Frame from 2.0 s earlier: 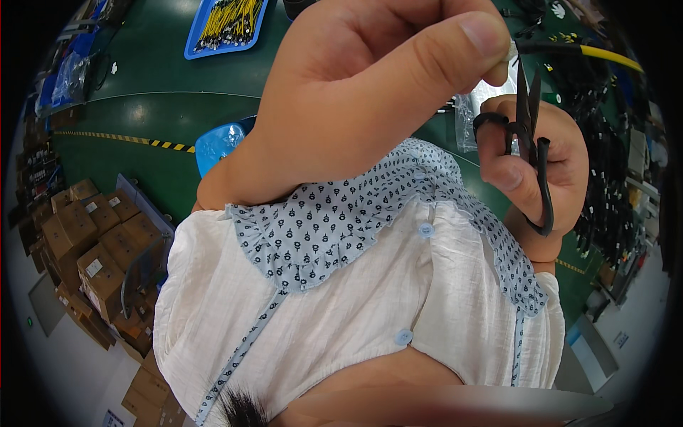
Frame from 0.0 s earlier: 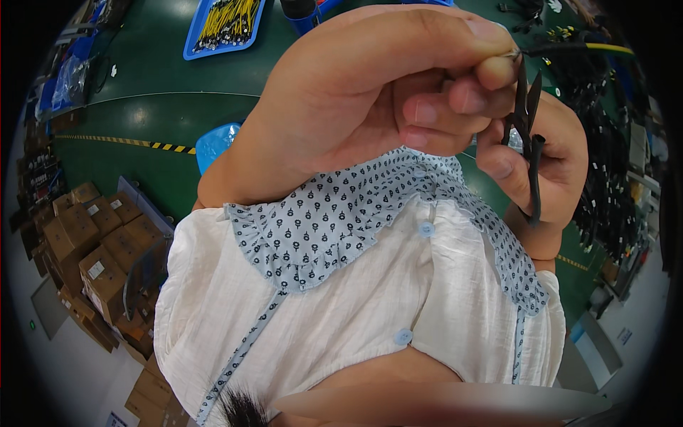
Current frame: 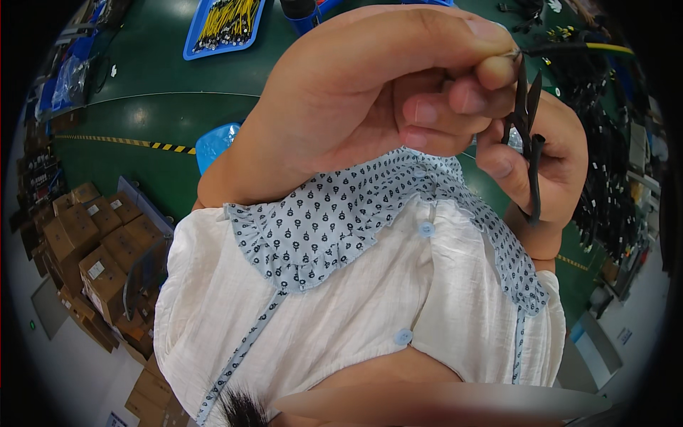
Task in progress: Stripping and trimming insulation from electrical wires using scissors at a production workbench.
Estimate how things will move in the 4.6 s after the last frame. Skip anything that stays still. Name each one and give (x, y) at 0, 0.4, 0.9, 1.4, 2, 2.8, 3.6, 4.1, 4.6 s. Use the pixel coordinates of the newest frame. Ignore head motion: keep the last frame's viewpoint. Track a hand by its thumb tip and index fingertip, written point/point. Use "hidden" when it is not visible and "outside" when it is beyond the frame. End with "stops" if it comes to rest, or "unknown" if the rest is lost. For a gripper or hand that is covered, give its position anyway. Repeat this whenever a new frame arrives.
black scissors: (526, 132) (525, 130) (525, 126) (522, 118) (523, 122) (524, 131) (527, 136) (522, 132) (521, 128)
yellow wire with black sleeve and ring terminal: (585, 46) (585, 44) (582, 37) (570, 23) (564, 9) (584, 41) (586, 51) (580, 46) (571, 35)
left hand: (467, 8)/(481, 79) (460, 15)/(478, 78) (465, 3)/(479, 73) outside/(491, 61) outside/(488, 41) outside/(491, 52) (500, 12)/(497, 54) (465, 2)/(483, 45) outside/(481, 44)
right hand: (479, 172)/(478, 118) (473, 165)/(474, 108) (473, 169)/(474, 113) (475, 150)/(467, 100) (485, 157)/(490, 132) (493, 168)/(473, 129) (465, 163)/(501, 146) (480, 178)/(497, 152) (489, 176)/(498, 153)

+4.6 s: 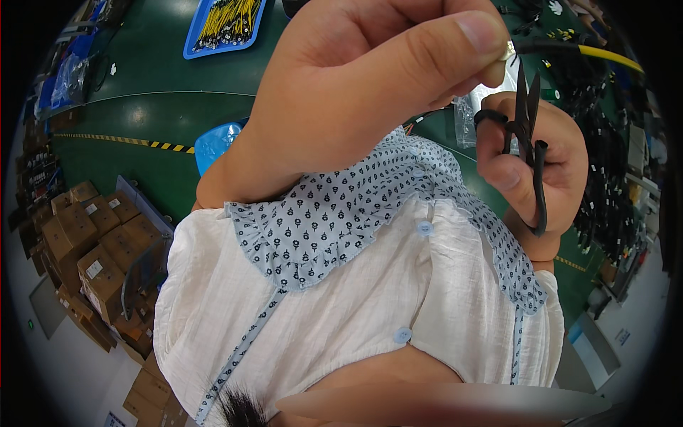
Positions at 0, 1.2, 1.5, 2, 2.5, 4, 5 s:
black scissors: (525, 135) (527, 135) (528, 136) (528, 137) (528, 141) (530, 144) (530, 149)
yellow wire with black sleeve and ring terminal: (579, 49) (579, 49) (581, 52) (583, 52) (582, 55) (582, 57) (588, 67)
left hand: (476, 4)/(492, 53) (510, 49)/(495, 62) (520, 41)/(498, 56) (510, 69)/(476, 55) (501, 72)/(468, 52) (491, 72)/(468, 51) (506, 86)/(482, 66)
right hand: (496, 181)/(501, 157) (504, 175)/(485, 134) (480, 168)/(504, 164) (477, 167)/(507, 160) (491, 184)/(485, 134) (498, 187)/(483, 144) (490, 193)/(478, 135)

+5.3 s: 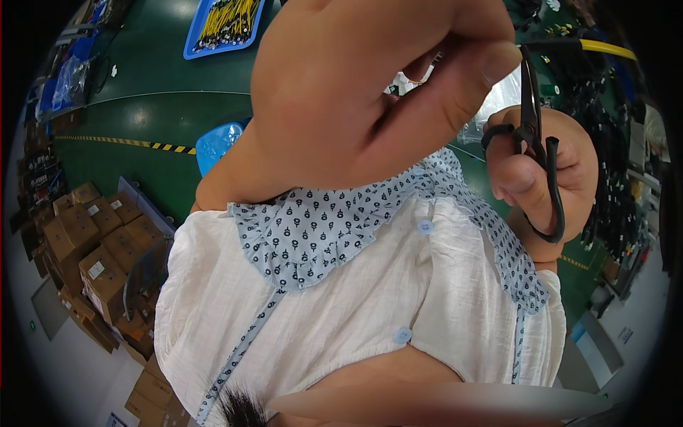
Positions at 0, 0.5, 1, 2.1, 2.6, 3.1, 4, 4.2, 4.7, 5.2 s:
black scissors: (531, 136) (530, 132) (536, 136) (632, 182) (576, 87) (570, 87) (595, 105) (589, 99) (592, 103) (590, 93)
yellow wire with black sleeve and ring terminal: (582, 44) (584, 53) (578, 53) (545, 38) (506, 59) (501, 56) (532, 67) (518, 65) (523, 69) (516, 61)
left hand: (493, 69)/(484, 51) (504, 65)/(515, 51) (520, 80)/(550, 55) (450, 31)/(475, 1) outside (471, 22)/(463, 2) (317, 97)/(314, 90) (329, 80)/(336, 60) (489, 44)/(482, 9) (491, 21)/(487, 3)
right hand: (506, 178)/(485, 147) (483, 168)/(495, 147) (521, 177)/(511, 174) (581, 156)/(581, 110) (498, 78)/(504, 62) (486, 77)/(503, 61) (513, 83)/(533, 72) (498, 85)/(521, 67) (496, 87)/(525, 76) (492, 74)/(523, 66)

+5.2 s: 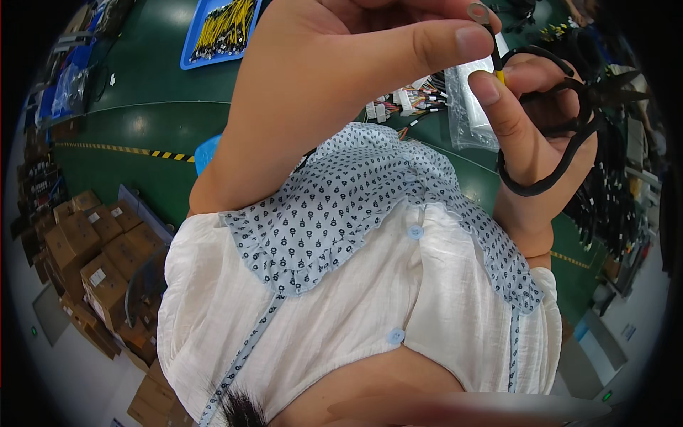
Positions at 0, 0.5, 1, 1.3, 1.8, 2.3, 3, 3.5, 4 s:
black scissors: (578, 102) (569, 84) (572, 85) (584, 154) (489, 104) (486, 106) (499, 119) (503, 125) (502, 134)
yellow wire with black sleeve and ring terminal: (499, 74) (490, 63) (482, 48) (488, 28) outside outside (544, 20) (556, 33) (553, 40)
left hand: (471, 36)/(469, 14) (462, 23)/(463, 6) (433, 21)/(433, 39) outside/(412, 4) outside/(415, 30) (404, 2)/(423, 42) (423, 16)/(442, 68) outside/(456, 68) (442, 28)/(454, 55)
right hand: (476, 87)/(508, 77) (470, 78)/(499, 66) (499, 66)/(515, 50) (563, 192)/(560, 132) (447, 130)/(469, 139) (457, 133)/(468, 140) (447, 157)/(445, 105) (443, 163)/(448, 111) (464, 173)/(451, 141)

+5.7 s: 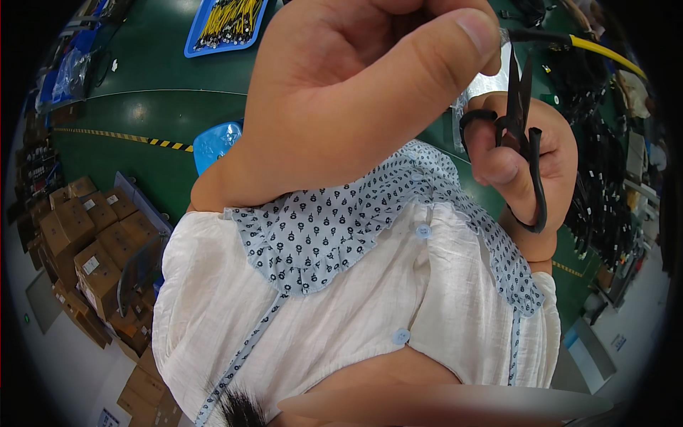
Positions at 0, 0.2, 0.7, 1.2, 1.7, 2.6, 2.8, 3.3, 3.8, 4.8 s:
yellow wire with black sleeve and ring terminal: hidden (573, 41) (577, 46) (582, 52) (581, 50) (577, 44) (574, 44) (577, 43) (566, 33) (561, 29)
right hand: (493, 174)/(465, 128) (490, 176)/(462, 120) (501, 177)/(473, 142) (504, 184)/(474, 146) (506, 184)/(464, 127) (493, 160)/(480, 141) (481, 159)/(489, 151) (481, 168)/(485, 145) (495, 156)/(471, 132) (502, 155)/(485, 149)

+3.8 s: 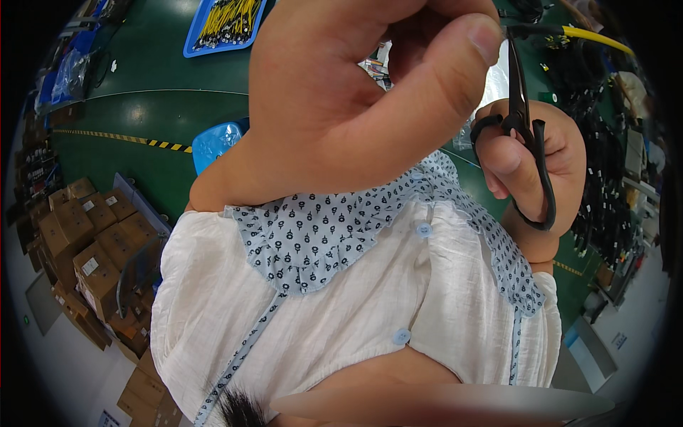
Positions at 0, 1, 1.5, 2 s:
black scissors: (520, 125) (514, 119) (513, 116) (530, 107)
yellow wire with black sleeve and ring terminal: (563, 31) (558, 27) (551, 25) hidden
left hand: (503, 44)/(482, 34) (492, 47)/(472, 33) (484, 49)/(470, 32) outside
right hand: (493, 154)/(469, 131) (500, 152)/(483, 148) (492, 141)/(486, 153) (529, 124)/(508, 150)

